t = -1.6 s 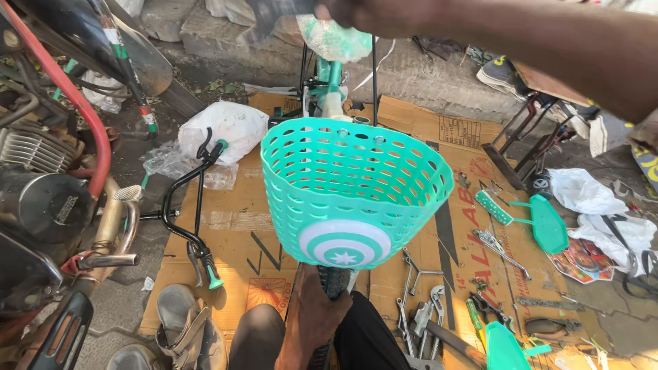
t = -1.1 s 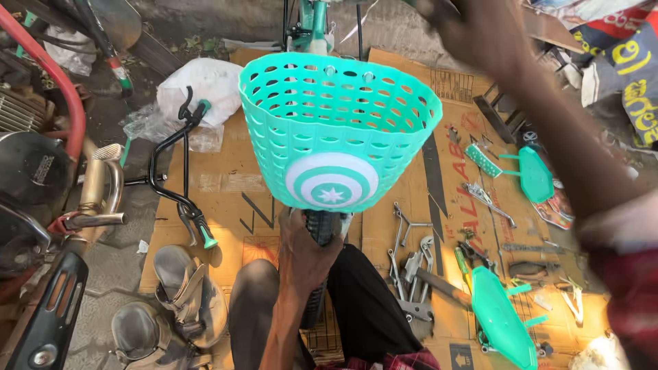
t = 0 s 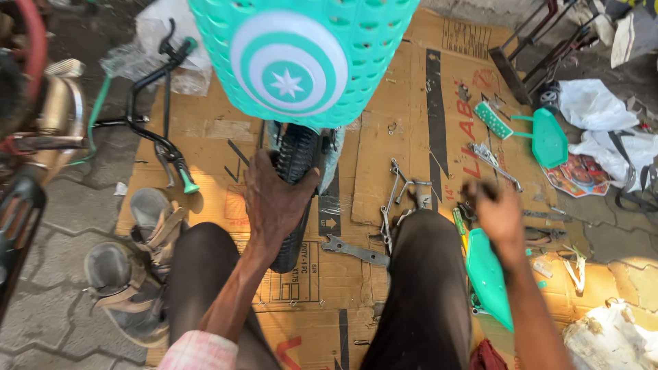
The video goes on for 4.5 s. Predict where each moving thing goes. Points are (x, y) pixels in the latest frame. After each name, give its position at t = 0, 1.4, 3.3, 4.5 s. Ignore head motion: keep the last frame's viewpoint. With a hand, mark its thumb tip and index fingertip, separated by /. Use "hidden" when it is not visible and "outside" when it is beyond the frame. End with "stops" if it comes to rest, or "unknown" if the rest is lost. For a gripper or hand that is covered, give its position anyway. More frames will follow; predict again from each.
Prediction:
teal children's bicycle with basket: (298, 113) (312, 154) (312, 157) (306, 157)
long silver offset ring spanner: (405, 202) (405, 202) (405, 202) (329, 237)
large dark open-ended spanner: (475, 200) (415, 218) stops
left hand: (315, 171)/(278, 162) (332, 159)/(266, 115) (337, 144)/(324, 131) (321, 150)/(259, 108)
right hand: (470, 187)/(467, 189) (388, 230)/(387, 222) (385, 220)/(385, 214) (315, 243)/(324, 235)

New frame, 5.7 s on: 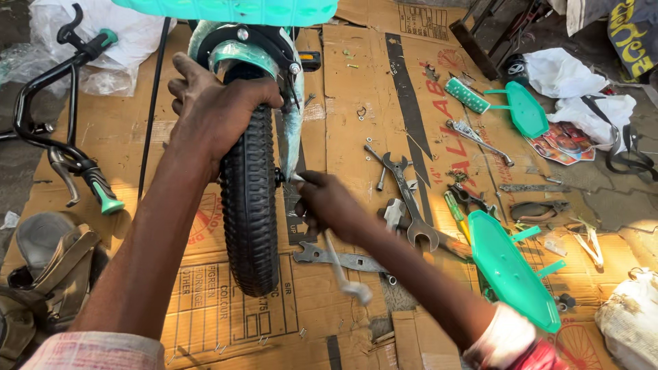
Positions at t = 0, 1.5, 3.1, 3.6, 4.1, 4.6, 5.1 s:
teal children's bicycle with basket: (250, 113) (251, 112) hidden hidden (238, 138) (246, 124) (245, 122)
long silver offset ring spanner: (331, 245) (312, 246) (330, 241) (371, 185) (307, 247) (320, 249) (335, 218)
left hand: (272, 105)/(168, 64) (274, 98)/(175, 45) unknown
right hand: (296, 181)/(290, 178) (300, 189)/(298, 174) (300, 183)/(295, 183) (290, 175)/(287, 178) (297, 179)/(298, 160) (306, 186)/(301, 183) (296, 193)/(307, 194)

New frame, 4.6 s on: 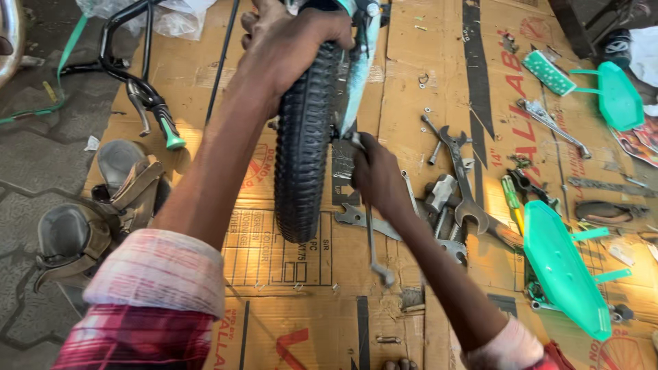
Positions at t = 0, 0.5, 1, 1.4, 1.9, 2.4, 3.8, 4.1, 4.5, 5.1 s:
teal children's bicycle with basket: (319, 72) (316, 72) (308, 65) (313, 67) (323, 70) (324, 67) (316, 50) (319, 53) (324, 35) outside
long silver offset ring spanner: (368, 214) (380, 176) (349, 190) (372, 190) (325, 176) (319, 184) hidden hidden (429, 239) (429, 239)
flat multi-hole bicycle spanner: (396, 231) (396, 231) (396, 231) (396, 231) (396, 231) (396, 231) (364, 205) (383, 185) (387, 198) hidden
left hand: (342, 40)/(309, 13) (339, 39)/outside (334, 34)/(320, 17) (338, 30)/(335, 29) (353, 25)/(354, 32) (347, 19)/(351, 28) (286, 17)/outside (266, 36)/(292, 61) (265, 2)/(291, 25) outside
right hand: (363, 149)/(358, 146) (351, 156)/(362, 158) (363, 166)/(376, 141) (355, 163)/(358, 164) (354, 150)/(353, 134) (348, 170)/(367, 130) (402, 194)/(408, 172) (426, 182)/(416, 162) (392, 185)/(382, 171) (358, 126)/(359, 95)

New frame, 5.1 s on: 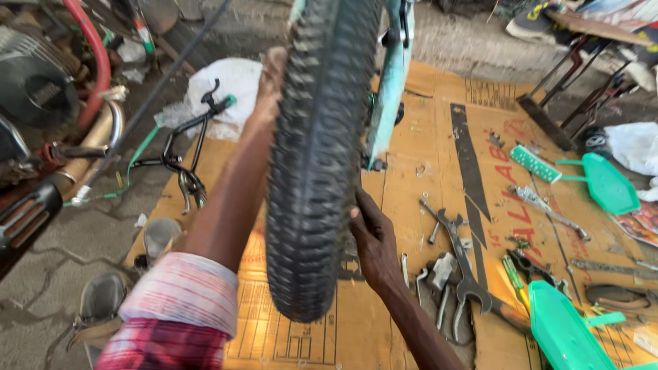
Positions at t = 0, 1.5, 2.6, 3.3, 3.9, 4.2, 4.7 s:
teal children's bicycle with basket: (329, 72) (362, 111) (349, 158) (349, 156) (345, 156) stops
flat multi-hole bicycle spanner: hidden hidden (359, 248) (357, 240) (339, 285) (363, 294) (359, 285)
left hand: (320, 39)/(318, 71) (317, 62)/(325, 87) (313, 142)/(331, 155) (317, 139)/(332, 150) (315, 142)/(327, 155) (313, 146)/(324, 153) (354, 164)/(304, 116)
right hand: (352, 210)/(356, 185) (367, 233)/(357, 219) (369, 231)/(359, 234) (361, 249)/(364, 238) (341, 346)/(354, 306) (369, 340)/(380, 323) (366, 337)/(381, 315)

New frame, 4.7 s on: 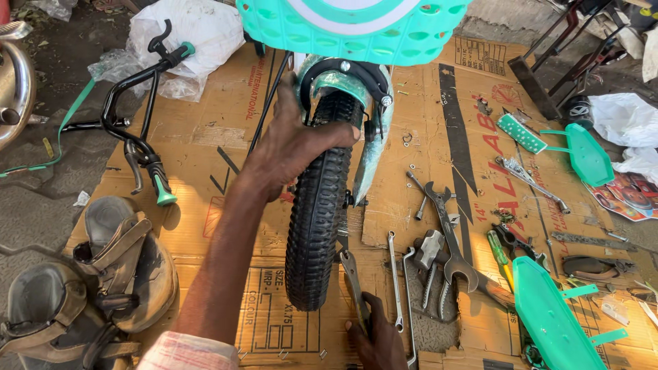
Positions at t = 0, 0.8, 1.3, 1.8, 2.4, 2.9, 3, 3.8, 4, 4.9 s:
teal children's bicycle with basket: (334, 128) (330, 142) (325, 135) (323, 136) (323, 130) (323, 135) (323, 136) (322, 146) (322, 142) (323, 137)
long silver offset ring spanner: (408, 306) (408, 306) (416, 306) (373, 259) (360, 267) (384, 173) (388, 175) (419, 195) (368, 262) (382, 242)
flat multi-hole bicycle spanner: (355, 288) (442, 216) (429, 181) stops
left hand: (351, 143)/(283, 76) (350, 131)/(334, 88) (357, 126)/(316, 68) (356, 129)/(303, 58) (359, 117)/(340, 49) unknown
right hand: (352, 321)/(366, 296) (427, 229)/(439, 215) (414, 261)/(416, 256) (376, 221)/(364, 210) (350, 320)/(342, 293) (410, 130)/(411, 123) unknown

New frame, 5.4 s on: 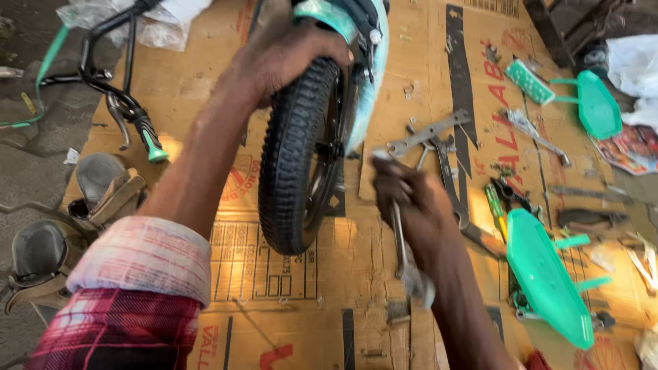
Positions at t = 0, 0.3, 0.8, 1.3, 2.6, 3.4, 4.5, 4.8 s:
teal children's bicycle with basket: (314, 82) (315, 85) (314, 85) (317, 79) (347, 64) (335, 105) (330, 120) (322, 116)
long silver offset ring spanner: (397, 226) (349, 211) (348, 207) (354, 229) (367, 219) (365, 206) (373, 212) (364, 215)
left hand: (340, 62)/(332, 38) (342, 60)/(323, 26) (342, 64)/(336, 48) (343, 54)/outside (300, 79)/(296, 86) (297, 80)/(298, 81) (304, 79)/(298, 76) (299, 81)/(296, 82)
right hand: (391, 160)/(391, 161) (369, 170)/(347, 176) (361, 160)/(345, 172) (354, 164)/(355, 162) (373, 159)/(357, 165) (375, 150)/(360, 168) (384, 147)/(369, 172) (372, 153)/(357, 175)

